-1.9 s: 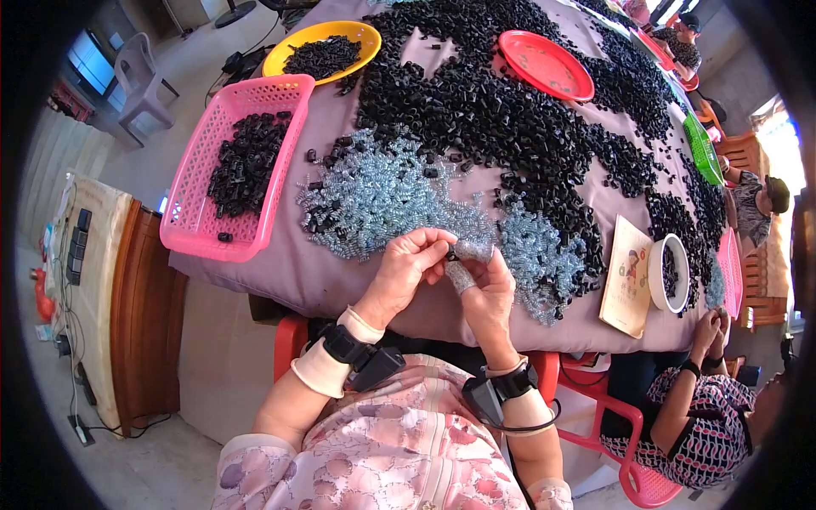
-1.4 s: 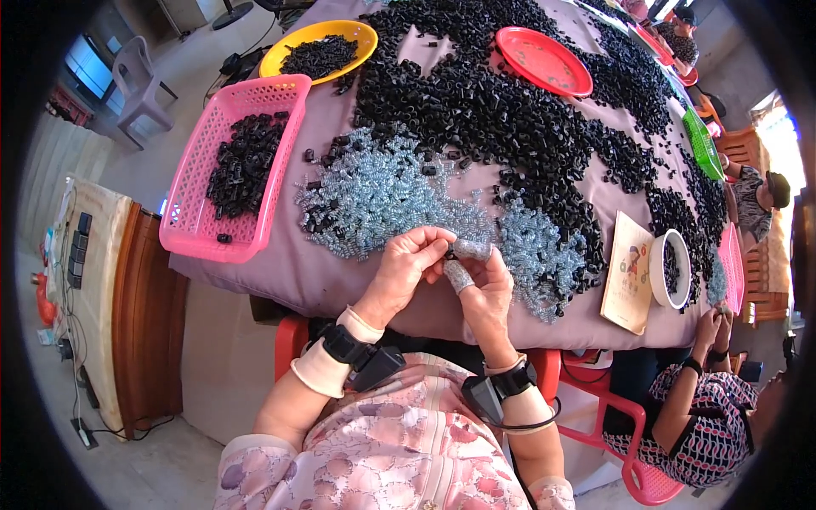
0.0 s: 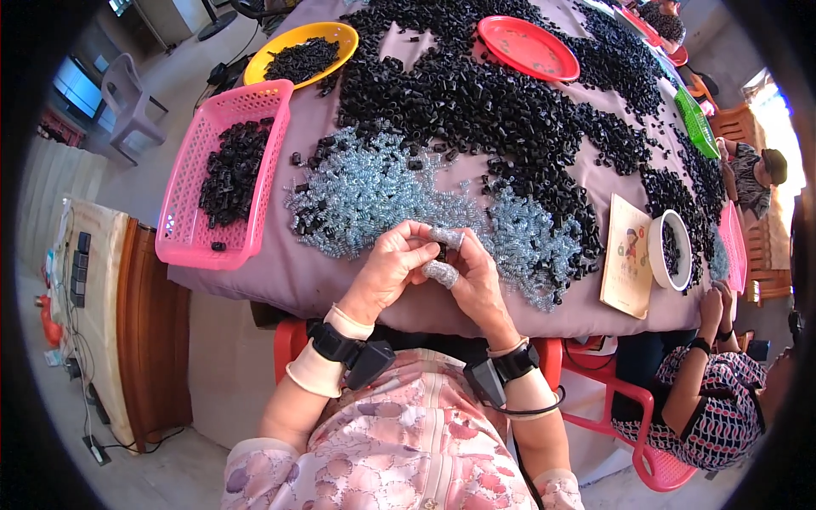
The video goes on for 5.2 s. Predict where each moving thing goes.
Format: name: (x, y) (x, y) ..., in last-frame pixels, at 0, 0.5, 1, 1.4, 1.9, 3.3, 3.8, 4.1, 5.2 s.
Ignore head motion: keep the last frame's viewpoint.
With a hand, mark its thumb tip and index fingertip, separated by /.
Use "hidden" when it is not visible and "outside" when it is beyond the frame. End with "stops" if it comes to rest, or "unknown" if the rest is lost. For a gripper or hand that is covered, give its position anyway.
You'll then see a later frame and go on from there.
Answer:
left hand: (436, 245)/(433, 235) (434, 247)/(425, 234) (435, 249)/(425, 238) (431, 239)/(431, 236) (430, 237)/(429, 230) (396, 256)/(395, 251) (427, 262)/(428, 254) (432, 268)/(436, 258) (435, 255)/(432, 251)
right hand: (427, 267)/(436, 238) (426, 267)/(434, 241) (426, 267)/(434, 244) (427, 266)/(438, 244) (432, 270)/(439, 237) (430, 273)/(428, 262) (437, 261)/(436, 253) (443, 258)/(443, 248) (442, 262)/(442, 244)

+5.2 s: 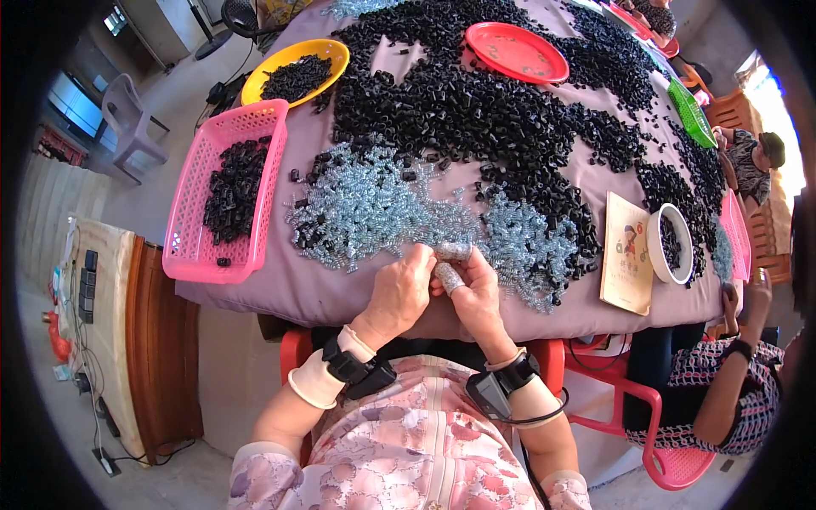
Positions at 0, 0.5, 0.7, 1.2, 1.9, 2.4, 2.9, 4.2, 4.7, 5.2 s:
small black plastic socket: hidden hidden hidden (441, 166) (442, 172) (439, 253) (440, 259) hidden (434, 244) (437, 248)
left hand: (432, 263)/(429, 260) (398, 222)/(392, 221) (436, 212)/(432, 207) (430, 158)/(431, 154) (444, 179)/(440, 167) (440, 263)/(444, 251) (440, 265)/(446, 252) (436, 254)/(437, 246) stops
right hand: (440, 269)/(439, 252) (456, 263)/(454, 247) (457, 269)/(453, 254) (449, 279)/(448, 263) (447, 278)/(447, 264) (459, 268)/(457, 251) (454, 274)/(455, 262) (445, 271)/(428, 241) (486, 197)/(474, 183) (483, 189)/(480, 179)

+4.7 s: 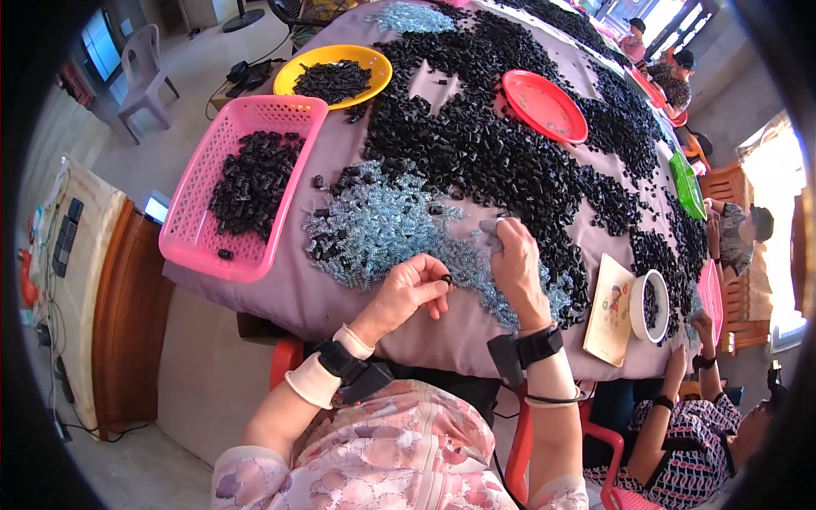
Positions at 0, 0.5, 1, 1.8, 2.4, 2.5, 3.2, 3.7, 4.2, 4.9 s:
right hand: (499, 241)/(491, 227) (494, 232)/(493, 223) (480, 274)/(475, 261) (456, 285)/(462, 269) (449, 293)/(453, 279) (449, 293)/(453, 280) (435, 298)/(444, 278) (430, 299)/(438, 273) (433, 300)/(437, 275) (432, 298)/(438, 282)

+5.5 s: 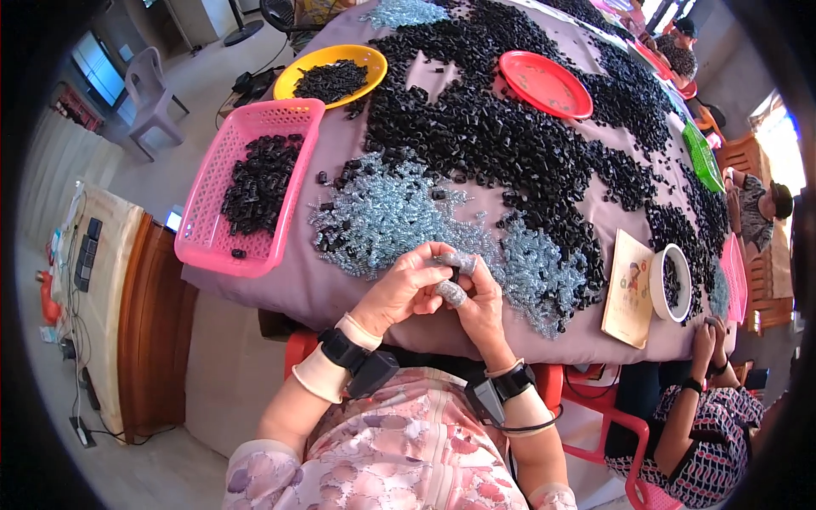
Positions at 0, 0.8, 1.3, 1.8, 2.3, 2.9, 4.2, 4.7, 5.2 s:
small black plastic socket: hidden hidden hidden hidden hidden hidden (447, 272) (450, 272) (467, 268)
left hand: (448, 263)/(452, 254) (400, 255)/(392, 260) (425, 278)/(416, 275) (447, 275)/(448, 270) (453, 176)/(454, 173) (457, 183)/(458, 180) (442, 278)/(449, 269) (445, 273)/(454, 266) (461, 268)/(470, 265)
right hand: (440, 286)/(446, 263) (455, 274)/(451, 257) (452, 276)/(449, 259) (454, 277)/(454, 271) (448, 284)/(449, 277) (450, 285)/(447, 273) (458, 282)/(456, 268) (460, 284)/(462, 266) (489, 285)/(485, 258)

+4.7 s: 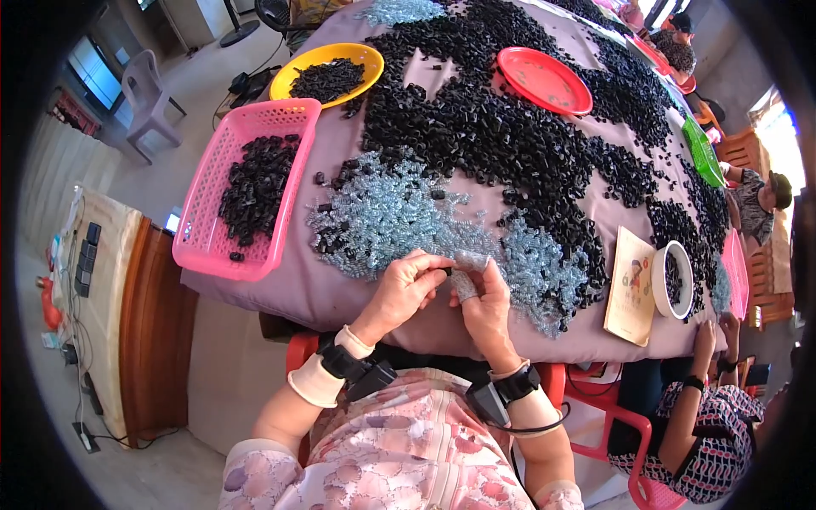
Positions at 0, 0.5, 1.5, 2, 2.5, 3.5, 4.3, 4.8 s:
small black plastic socket: (447, 272) (465, 267) (462, 264) (460, 263) (459, 258) (458, 262) (460, 266) (453, 269)
left hand: (443, 273)/(451, 266) (459, 267)/(467, 265) (457, 263)/(465, 261) (455, 262)/(464, 260) (453, 259)/(462, 257) (448, 255)/(456, 255) (454, 261)/(463, 256) (449, 269)/(451, 254)
right hand: (459, 284)/(460, 265) (487, 284)/(483, 257) (480, 286)/(473, 261) (483, 274)/(472, 255) (511, 227)/(502, 218) (467, 278)/(473, 254) (457, 282)/(464, 263) (440, 286)/(452, 261)

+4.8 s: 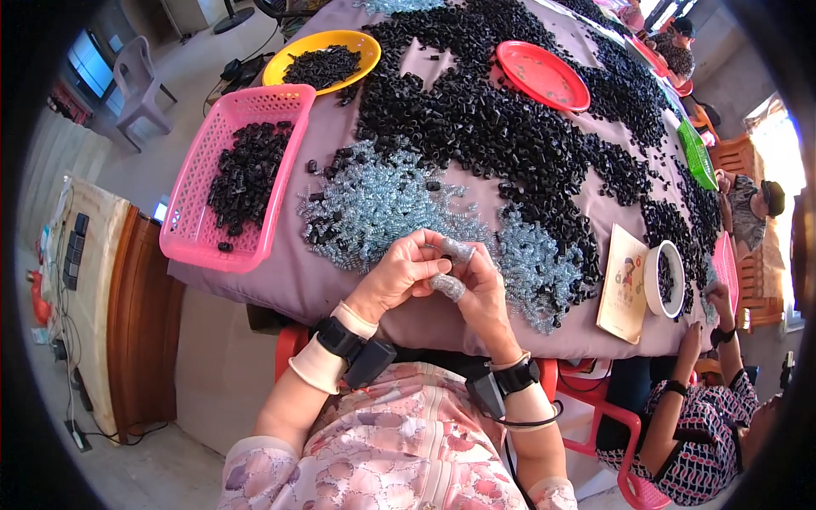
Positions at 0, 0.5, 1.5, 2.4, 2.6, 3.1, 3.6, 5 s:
left hand: (445, 261)/(447, 247) (447, 257)/(446, 246) (445, 263)/(441, 252) (439, 248)/(436, 238) (331, 178)/(328, 175) (387, 214)/(388, 213) (426, 284)/(423, 271) (441, 186)/(434, 180)
right hand: (436, 278)/(448, 254) (438, 280)/(445, 255) (438, 276)/(444, 258) (439, 279)/(446, 250) (453, 281)/(454, 258) (446, 287)/(439, 272) (452, 289)/(454, 276) (456, 276)/(460, 255)

